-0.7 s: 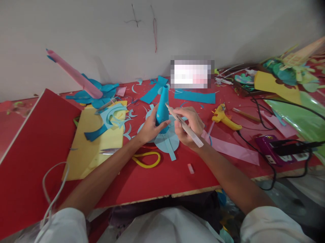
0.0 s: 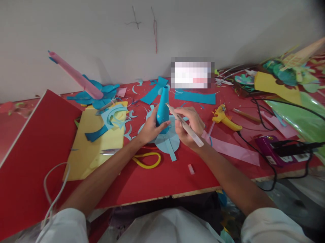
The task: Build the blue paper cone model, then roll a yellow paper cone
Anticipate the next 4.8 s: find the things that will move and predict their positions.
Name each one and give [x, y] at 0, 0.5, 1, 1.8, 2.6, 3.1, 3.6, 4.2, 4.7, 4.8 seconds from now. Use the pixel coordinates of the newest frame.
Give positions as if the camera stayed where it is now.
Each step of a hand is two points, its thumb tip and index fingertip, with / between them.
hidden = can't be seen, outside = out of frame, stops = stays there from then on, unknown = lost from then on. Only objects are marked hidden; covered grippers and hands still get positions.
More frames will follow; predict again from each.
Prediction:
white pen: [186, 126] [188, 121] [190, 116] [190, 124] [185, 123] [187, 121] [187, 122] [187, 123] [185, 123] [184, 122]
left hand: [170, 122]/[165, 104] [169, 121]/[165, 107] [159, 111]/[162, 104] [165, 116]/[168, 110] stops
right hand: [176, 122]/[175, 112] [178, 118]/[177, 106] [179, 110]/[178, 104] [176, 118]/[175, 114] [173, 117]/[171, 112] stops

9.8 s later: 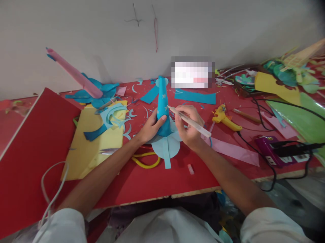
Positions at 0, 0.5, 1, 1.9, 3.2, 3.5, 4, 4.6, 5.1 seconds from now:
blue paper cone model with light blue base: [163, 117] [163, 117] [162, 113] [149, 104] [151, 106] [152, 109] [159, 102] [153, 99] [162, 117]
white pen: [190, 122] [188, 122] [186, 118] [187, 110] [191, 108] [186, 110] [183, 111] [175, 119] [184, 110]
left hand: [166, 116]/[168, 110] [166, 116]/[168, 111] [166, 115]/[163, 109] [152, 101]/[150, 95] [156, 111]/[150, 91] [157, 117]/[154, 101] [158, 112]/[155, 95] [156, 105]/[152, 96] [158, 115]/[158, 97]
right hand: [176, 116]/[175, 111] [175, 116]/[173, 112] [179, 114]/[174, 104] [181, 102]/[180, 103] [185, 102]/[183, 104] [179, 105]/[178, 106] [176, 107]/[175, 106] [166, 116]/[166, 114] [174, 110]/[174, 106]

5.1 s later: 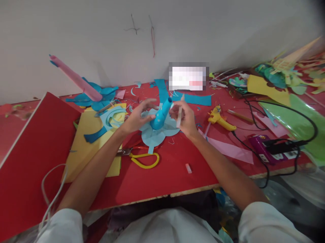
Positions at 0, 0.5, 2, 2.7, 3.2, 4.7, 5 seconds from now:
blue paper cone model with light blue base: [160, 118] [155, 111] [155, 115] stops
white pen: [180, 112] [191, 113] [173, 127] [173, 127] [173, 128] [175, 126] [175, 126]
left hand: [156, 117]/[156, 100] [158, 118]/[155, 100] [161, 124]/[159, 117] [162, 125]/[160, 117] stops
right hand: [171, 111]/[172, 108] [182, 105]/[176, 106] [164, 124]/[158, 120] [165, 124]/[160, 119] [164, 124]/[160, 121] [166, 122]/[163, 121] [166, 122]/[163, 120]

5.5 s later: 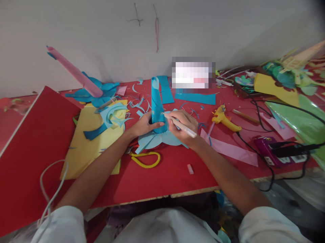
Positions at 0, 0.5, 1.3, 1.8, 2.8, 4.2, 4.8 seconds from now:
white pen: [180, 126] [176, 127] [178, 126] [180, 127] [173, 115] stops
left hand: [164, 125]/[163, 116] [165, 125]/[163, 116] [165, 125]/[163, 116] [164, 124]/[162, 117] [153, 108]/[149, 103] [164, 120]/[157, 107] [157, 112]/[156, 102]
right hand: [169, 120]/[166, 118] [167, 122]/[163, 118] [169, 121]/[165, 118] [170, 121]/[166, 120] [166, 116]/[164, 109] stops

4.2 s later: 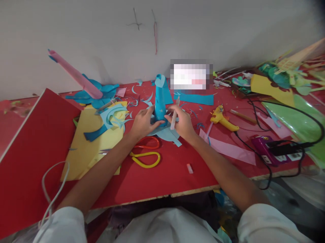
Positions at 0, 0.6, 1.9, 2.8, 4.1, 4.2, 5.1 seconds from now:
left hand: [163, 121]/[156, 108] [157, 112]/[156, 103] [158, 116]/[156, 98] [165, 123]/[160, 103] [160, 117]/[157, 106] [159, 117]/[157, 105] [158, 115]/[159, 109]
right hand: [164, 116]/[166, 111] [164, 116]/[165, 110] [162, 117]/[164, 103] [166, 115]/[166, 106] stops

